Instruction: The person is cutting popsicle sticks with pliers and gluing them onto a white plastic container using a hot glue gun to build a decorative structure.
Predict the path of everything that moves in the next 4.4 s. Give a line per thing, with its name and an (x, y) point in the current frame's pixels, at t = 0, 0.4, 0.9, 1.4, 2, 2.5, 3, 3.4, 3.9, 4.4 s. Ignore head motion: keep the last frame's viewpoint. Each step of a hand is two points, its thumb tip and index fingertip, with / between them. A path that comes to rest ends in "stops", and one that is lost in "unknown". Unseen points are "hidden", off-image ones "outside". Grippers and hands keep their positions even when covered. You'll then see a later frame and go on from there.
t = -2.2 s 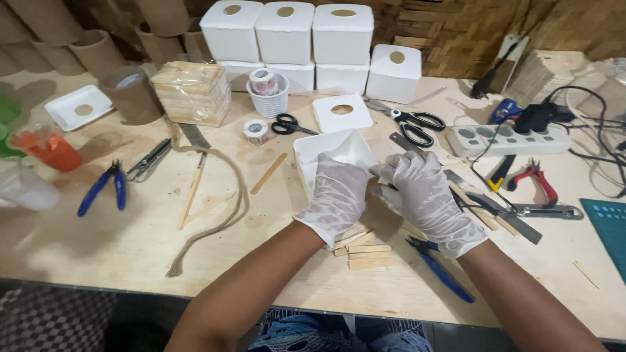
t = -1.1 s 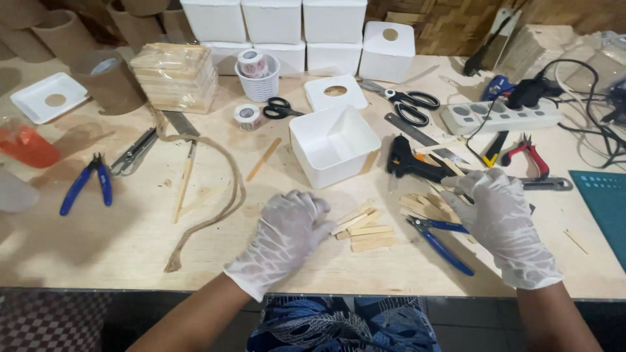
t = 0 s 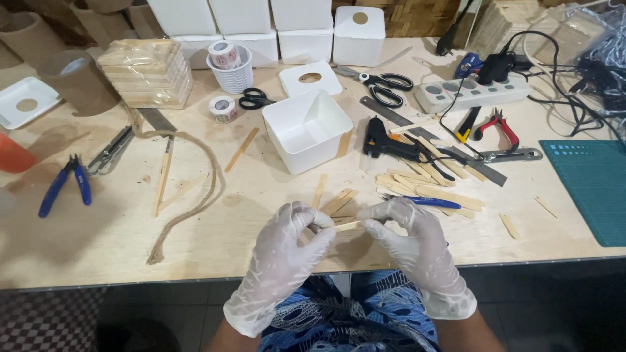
blue-handled cutting pliers: (416, 202) (416, 202) (412, 208) (423, 209) (399, 206) (384, 208) stops
wooden popsicle stick: (344, 226) (348, 221) (342, 200) (345, 200) (359, 196) stops
left hand: (331, 231)/(329, 236) (357, 236)/(361, 237) (339, 214)/(350, 227) (341, 213)/(350, 227) (351, 204)/(361, 212) (346, 210)/(354, 220) (348, 211)/(355, 222) (347, 211)/(353, 225) (346, 210)/(351, 230) (342, 210)/(353, 229)
right hand: (361, 225)/(359, 219) (366, 235)/(366, 249) (400, 232)/(431, 191) (422, 221)/(443, 205) (419, 219)/(379, 204) (391, 222)/(376, 205) (389, 218)/(370, 204) (386, 219)/(370, 209) (388, 220)/(373, 209) (390, 221)/(368, 206)

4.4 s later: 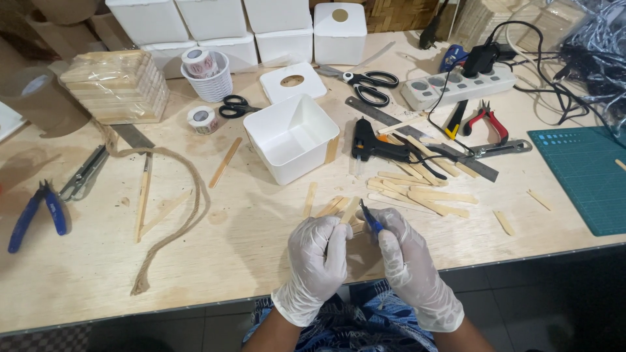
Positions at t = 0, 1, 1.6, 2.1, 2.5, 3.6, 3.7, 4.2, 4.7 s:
blue-handled cutting pliers: (373, 220) (374, 219) (371, 220) (374, 221) (374, 223) (369, 232) (370, 232) (368, 232) (374, 236)
wooden popsicle stick: (349, 212) (351, 213) (349, 213) (351, 214) (351, 216) (346, 224) stops
right hand: (385, 231)/(361, 214) (383, 230)/(365, 219) (384, 232)/(360, 217) (379, 229)/(367, 222) (380, 231)/(369, 228) (378, 244)/(365, 216) (379, 244)/(366, 218) (375, 241)/(363, 223) (375, 239)/(365, 233)

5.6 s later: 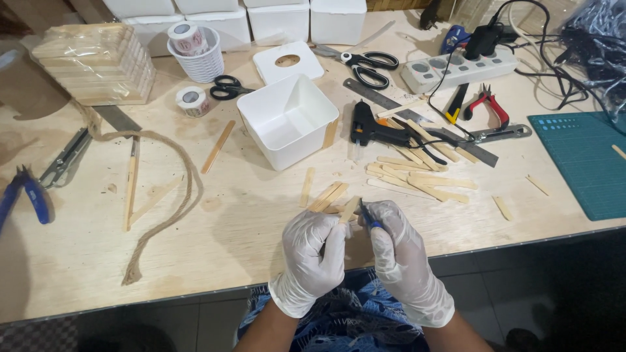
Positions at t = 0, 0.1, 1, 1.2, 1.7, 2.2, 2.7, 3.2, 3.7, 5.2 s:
blue-handled cutting pliers: (371, 218) (370, 218) (373, 217) (372, 211) (405, 221) (419, 214) (395, 220) (387, 230) (363, 229) (364, 231)
wooden popsicle stick: (348, 211) (348, 211) (355, 213) (350, 209) (377, 233) (350, 216) (338, 197) (334, 201) (334, 220) (336, 222)
left hand: (335, 222)/(344, 233) (335, 222)/(345, 238) (341, 225)/(349, 243) (342, 219)/(357, 231) (362, 241)/(363, 239) (352, 231)/(356, 238) (335, 210)/(339, 215) (330, 215)/(335, 219) (327, 231)/(330, 233) (329, 232)/(334, 233)
right hand: (378, 228)/(362, 214) (378, 228)/(361, 219) (378, 225)/(365, 223) (376, 223)/(362, 209) (379, 228)/(373, 220) (423, 219)/(384, 203) (409, 214)/(349, 218) (397, 251)/(371, 217) (375, 243)/(358, 237) (372, 242)/(356, 227)

